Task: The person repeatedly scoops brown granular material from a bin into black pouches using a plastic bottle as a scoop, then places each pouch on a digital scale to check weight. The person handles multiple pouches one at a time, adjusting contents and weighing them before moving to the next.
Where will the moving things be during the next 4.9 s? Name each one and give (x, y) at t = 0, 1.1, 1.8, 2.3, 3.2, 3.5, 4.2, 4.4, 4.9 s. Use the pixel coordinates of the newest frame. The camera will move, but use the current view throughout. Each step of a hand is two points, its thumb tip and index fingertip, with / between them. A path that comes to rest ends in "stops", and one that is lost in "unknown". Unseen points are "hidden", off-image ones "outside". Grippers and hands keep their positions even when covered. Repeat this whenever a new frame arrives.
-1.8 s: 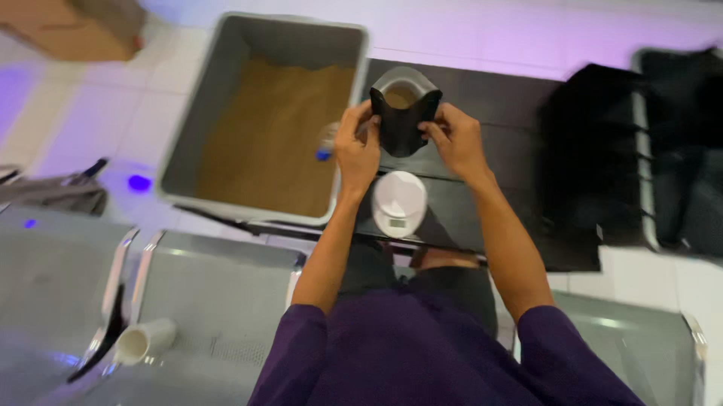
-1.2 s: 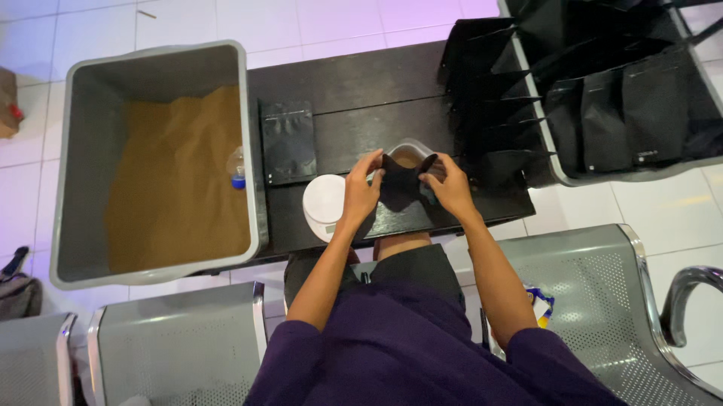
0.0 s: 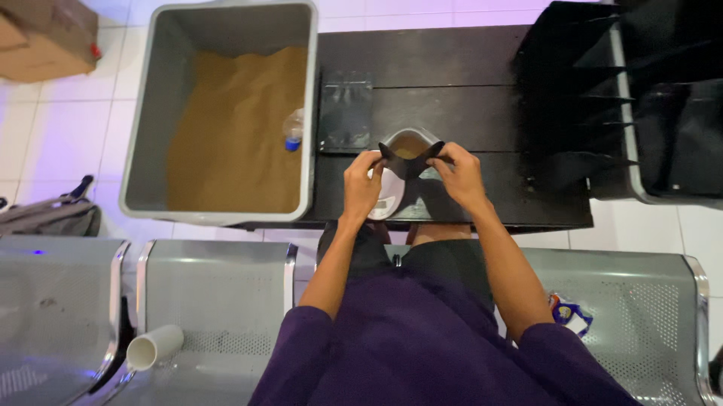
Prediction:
black stand-up pouch: (409, 156) (379, 159) (363, 151) (305, 114) (319, 119) (336, 125) (374, 160) stops
left hand: (384, 162)/(387, 156) (337, 187)/(336, 172) (347, 163)/(352, 161) (322, 143)/(325, 146) (322, 146)/(325, 142) (321, 149)/(321, 142) (325, 174)/(326, 161) (331, 176)/(334, 167) (337, 180)/(339, 169)
right hand: (429, 160)/(433, 158) (426, 176)/(424, 164) (392, 159)/(390, 156) (328, 140)/(327, 101) (346, 145)/(355, 110) (368, 140)/(370, 134) (411, 174)/(412, 157) (419, 172)/(417, 160) (415, 175)/(412, 166)

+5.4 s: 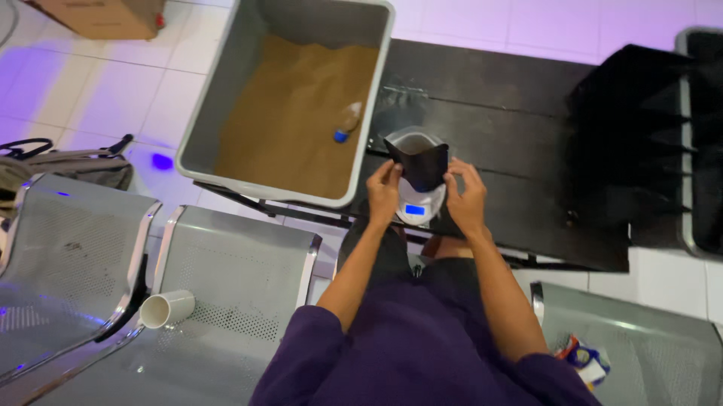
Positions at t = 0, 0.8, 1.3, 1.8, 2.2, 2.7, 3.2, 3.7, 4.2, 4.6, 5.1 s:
black stand-up pouch: (419, 160) (377, 122) (385, 141) (426, 174) (423, 173) (423, 173) (420, 166) (377, 119) (362, 122) (367, 123) (391, 130)
left hand: (397, 166)/(398, 160) (379, 147)/(381, 149) (373, 152)/(374, 147) (401, 178)/(402, 166) (381, 185)/(387, 179) (385, 189)/(388, 177) (394, 172)/(398, 169) (378, 146)/(382, 149) (374, 145)/(379, 147) (378, 146)/(382, 147) (378, 154)/(379, 149)
right hand: (447, 172)/(447, 172) (404, 139)/(409, 108) (417, 157)/(421, 150) (442, 184)/(444, 175) (465, 192)/(464, 182) (460, 194)/(457, 185) (442, 180)/(443, 178) (406, 152)/(411, 112) (390, 139)/(382, 101) (390, 142)/(383, 102) (412, 160)/(426, 138)

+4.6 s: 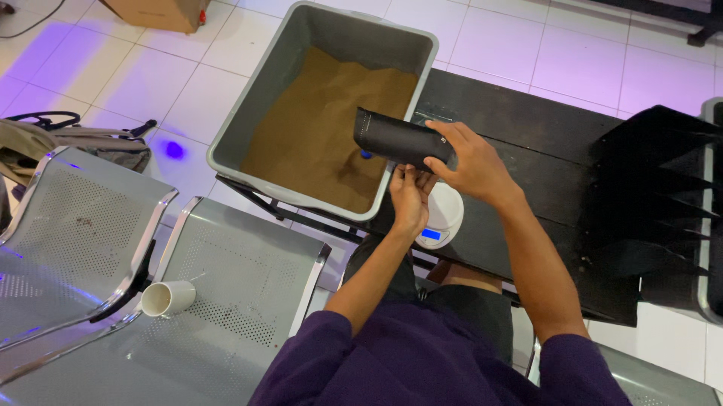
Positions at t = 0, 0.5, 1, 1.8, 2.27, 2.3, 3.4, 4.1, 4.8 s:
black stand-up pouch: (404, 141) (423, 150) (455, 194) (453, 193) (453, 193) (453, 193) (526, 231) (542, 232) (544, 232)
left hand: (410, 164)/(413, 166) (407, 171)/(407, 167) (426, 197)/(429, 184) (406, 196)/(408, 182) (418, 197)/(421, 182) (421, 197)/(423, 182) (518, 214)/(528, 207) (552, 223)/(555, 218) (560, 226)/(559, 221)
right hand: (428, 162)/(428, 124) (442, 182)/(458, 163) (461, 211)/(474, 196) (474, 215)/(479, 204) (473, 212)/(477, 202) (472, 212)/(477, 201) (558, 226)/(556, 222) (547, 228)/(554, 222) (555, 226)/(558, 225)

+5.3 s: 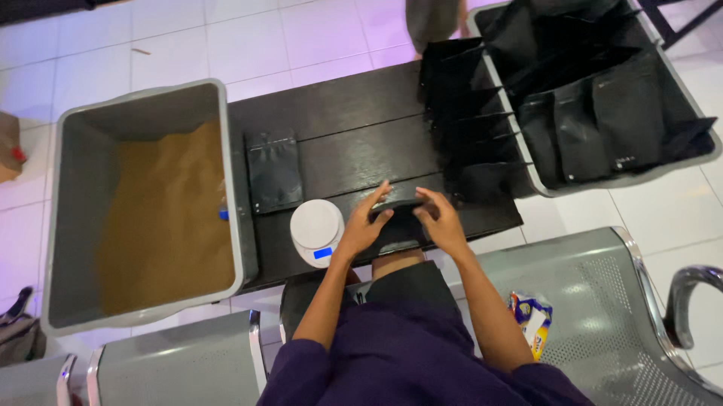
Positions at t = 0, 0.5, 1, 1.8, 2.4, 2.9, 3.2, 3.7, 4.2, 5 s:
black stand-up pouch: (399, 219) (397, 196) (398, 91) (395, 81) stops
black stand-up pouch: (275, 173) (275, 173) (275, 173) (275, 173) (267, 164) (255, 180) (286, 178) (291, 203) (315, 195) (279, 225)
left hand: (393, 211)/(388, 181) (397, 204)/(391, 179) (398, 100)/(387, 87) (350, 123)/(326, 102) (271, 254)/(266, 241) (273, 230)/(252, 213) (272, 216)/(270, 202) (244, 226)/(247, 215) (324, 236)/(294, 211) (315, 235)/(313, 241)
right hand: (413, 211)/(415, 189) (406, 203)/(422, 179) (387, 126)/(407, 94) (357, 139)/(359, 119) (274, 205)/(265, 180) (264, 183)/(261, 177) (272, 237)/(264, 223) (323, 196)/(319, 176) (327, 224)/(320, 208) (326, 233)/(314, 223)

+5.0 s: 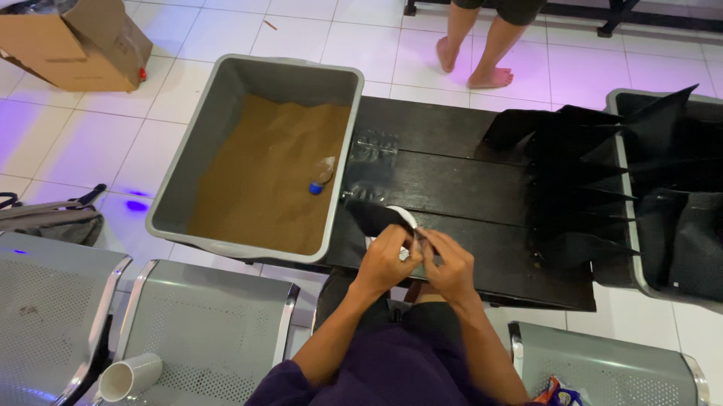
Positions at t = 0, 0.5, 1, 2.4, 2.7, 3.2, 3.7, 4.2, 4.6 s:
black stand-up pouch: (381, 219) (381, 215) (398, 203) (432, 220) (438, 231) (429, 231) (419, 226) (279, 173) (218, 183)
left hand: (416, 240)/(412, 244) (424, 237)/(417, 238) (422, 235)/(414, 241) (385, 189)/(383, 189) (388, 205)/(385, 205) (386, 206)/(385, 202) (360, 214)/(358, 211) (314, 200)/(296, 157) (235, 176)/(176, 156)
right hand: (423, 241)/(417, 229) (430, 231)/(428, 228) (445, 231)/(442, 235) (436, 247)/(439, 237) (451, 240)/(450, 226) (433, 250)/(441, 226) (440, 246)/(437, 214) (314, 189)/(301, 170) (298, 176)/(288, 168)

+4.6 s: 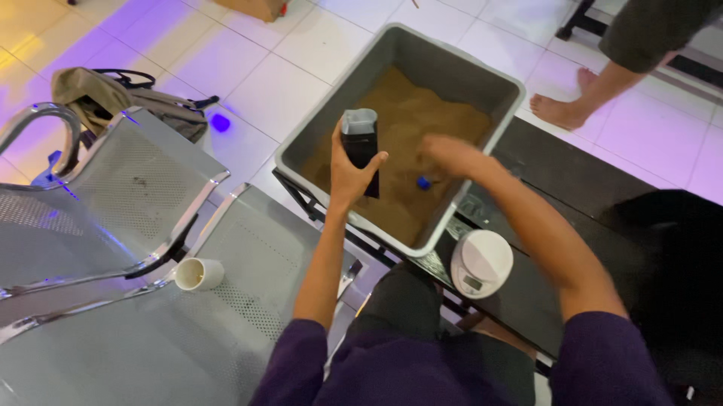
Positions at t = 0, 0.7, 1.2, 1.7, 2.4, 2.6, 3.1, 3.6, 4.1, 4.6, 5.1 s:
black stand-up pouch: (361, 152) (350, 150) (359, 153) (368, 151) (375, 155) (378, 157) (365, 141) (351, 136) (375, 146) (379, 152) (377, 139)
plastic bottle scoop with blue cap: (427, 177) (435, 144) (442, 118) (411, 185) (427, 106) (404, 126) (424, 98) (430, 101) (436, 105) (393, 122) (429, 125)
left hand: (387, 154)/(342, 115) (376, 145)/(327, 122) (386, 155)/(338, 118) (391, 167)/(351, 120) (394, 176)/(369, 124) (396, 177)/(371, 125) (386, 155)/(343, 115) (378, 146)/(326, 115) (393, 166)/(365, 117) (395, 167)/(372, 119) (397, 155)/(359, 112)
right hand: (427, 173)/(420, 160) (441, 162)/(438, 156) (438, 119)/(438, 105) (405, 194)/(411, 193) (439, 83)/(445, 100) (409, 105)/(411, 108) (434, 90)/(436, 84) (379, 174)/(379, 170) (452, 84)/(445, 92) (402, 103)/(403, 95) (432, 120)/(434, 116)

